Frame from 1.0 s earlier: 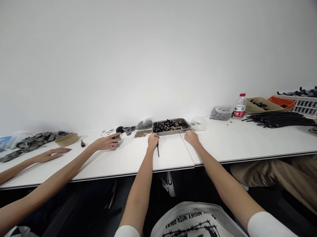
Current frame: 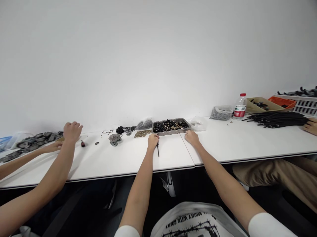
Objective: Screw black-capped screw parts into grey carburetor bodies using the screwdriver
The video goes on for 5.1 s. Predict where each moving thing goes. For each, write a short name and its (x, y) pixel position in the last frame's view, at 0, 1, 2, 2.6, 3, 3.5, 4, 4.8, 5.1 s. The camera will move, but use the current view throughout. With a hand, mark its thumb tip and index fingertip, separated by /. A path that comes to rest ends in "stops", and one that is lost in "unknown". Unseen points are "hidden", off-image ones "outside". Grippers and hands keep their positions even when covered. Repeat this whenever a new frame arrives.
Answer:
grey carburetor body: (115, 140) (115, 140) (115, 140) (115, 140) (115, 140) (119, 139) (119, 139) (154, 140) (169, 141)
left hand: (160, 134)/(157, 132) (156, 140)/(160, 138) (154, 138)/(158, 137) (128, 129)/(125, 127) (117, 119)/(109, 116) (120, 138)/(119, 136) (120, 138)/(119, 136) unknown

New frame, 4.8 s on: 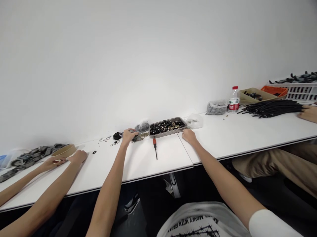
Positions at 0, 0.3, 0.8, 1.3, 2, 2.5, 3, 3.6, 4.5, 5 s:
grey carburetor body: (150, 143) (165, 142) (172, 142) stops
black-capped screw part: hidden hidden hidden hidden hidden hidden hidden (163, 121) (167, 128) (168, 129)
right hand: (185, 133)/(184, 135) (185, 133)/(183, 134) (185, 133)/(183, 135) (185, 133)/(184, 135) (183, 128)/(183, 130) (164, 131)/(163, 132) (166, 122)/(166, 124) (162, 120)/(162, 122) (168, 125)/(169, 126) (169, 125)/(170, 127)

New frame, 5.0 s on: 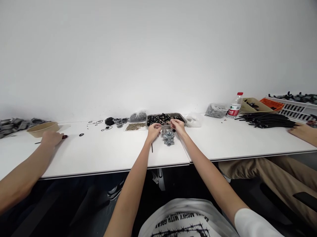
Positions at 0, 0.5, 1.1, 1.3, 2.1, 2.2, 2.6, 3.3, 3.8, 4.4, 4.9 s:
black-capped screw part: (168, 123) (168, 123) (172, 129) (171, 127) (165, 126) (165, 126) (164, 126) (161, 126) (157, 123) stops
left hand: (163, 127)/(162, 126) (161, 123)/(159, 125) (159, 123)/(156, 124) (160, 123)/(157, 124) (162, 122)/(159, 124) (163, 123)/(160, 124) (163, 124)/(163, 124) (165, 127)/(166, 123) (158, 121)/(156, 120) stops
right hand: (170, 119)/(170, 121) (170, 122)/(169, 125) (173, 133)/(169, 131) (169, 130)/(168, 127) (165, 129)/(166, 122) (165, 129)/(166, 123) (166, 129)/(165, 124) (165, 126)/(166, 122) (163, 127)/(161, 128) (164, 127)/(163, 126) (166, 124)/(165, 123)

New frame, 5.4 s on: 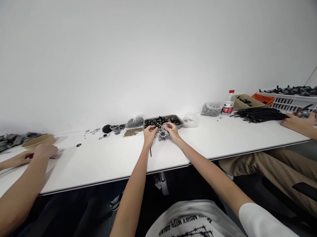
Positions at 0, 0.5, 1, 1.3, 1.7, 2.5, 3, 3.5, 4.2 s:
grey carburetor body: (163, 134) (164, 133) (164, 134) (164, 135) (163, 135) (165, 134) (166, 141) stops
left hand: (159, 127)/(156, 127) (161, 129)/(159, 133) (162, 131)/(160, 132) (161, 131)/(160, 132) (161, 130)/(159, 131) (162, 131)/(160, 132) (159, 129)/(159, 131) (153, 126)/(155, 130) (152, 138)/(151, 136)
right hand: (163, 126)/(164, 124) (164, 126)/(164, 124) (164, 127)/(163, 125) (163, 127)/(163, 125) (164, 127)/(163, 125) (164, 127)/(163, 125) (161, 133)/(160, 133) (159, 134)/(157, 136) (164, 123)/(162, 128)

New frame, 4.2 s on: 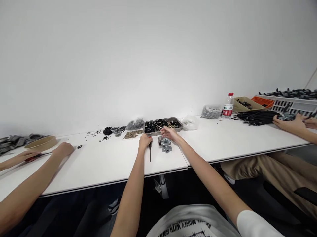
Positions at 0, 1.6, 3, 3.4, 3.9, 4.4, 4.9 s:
red-handled screwdriver: (150, 149) (128, 134) stops
left hand: (152, 140)/(150, 139) (127, 130)/(127, 132) stops
right hand: (163, 126)/(161, 131) (190, 129)/(189, 127) (187, 128)/(185, 128) unknown

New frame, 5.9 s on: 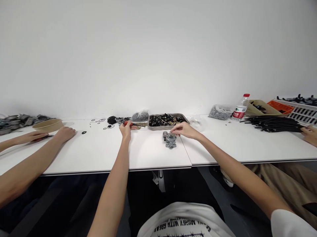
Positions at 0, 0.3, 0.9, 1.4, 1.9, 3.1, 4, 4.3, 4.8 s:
red-handled screwdriver: (133, 124) (133, 124) (133, 124) (130, 121) (145, 122) (148, 123) (141, 120) (141, 120) (145, 122)
left hand: (131, 121)/(130, 122) (131, 121)/(130, 122) (131, 121)/(130, 122) (128, 118)/(128, 119) (140, 118)/(141, 119) (144, 120)/(145, 120) (135, 118)/(137, 119) (135, 118)/(138, 119) (140, 118)/(142, 120)
right hand: (173, 132)/(170, 134) (170, 136)/(168, 135) (170, 137)/(167, 134) (168, 130)/(166, 130) (160, 131)/(160, 127) (164, 130)/(164, 130) (169, 146)/(161, 136) (167, 144)/(164, 137) (167, 144)/(164, 138)

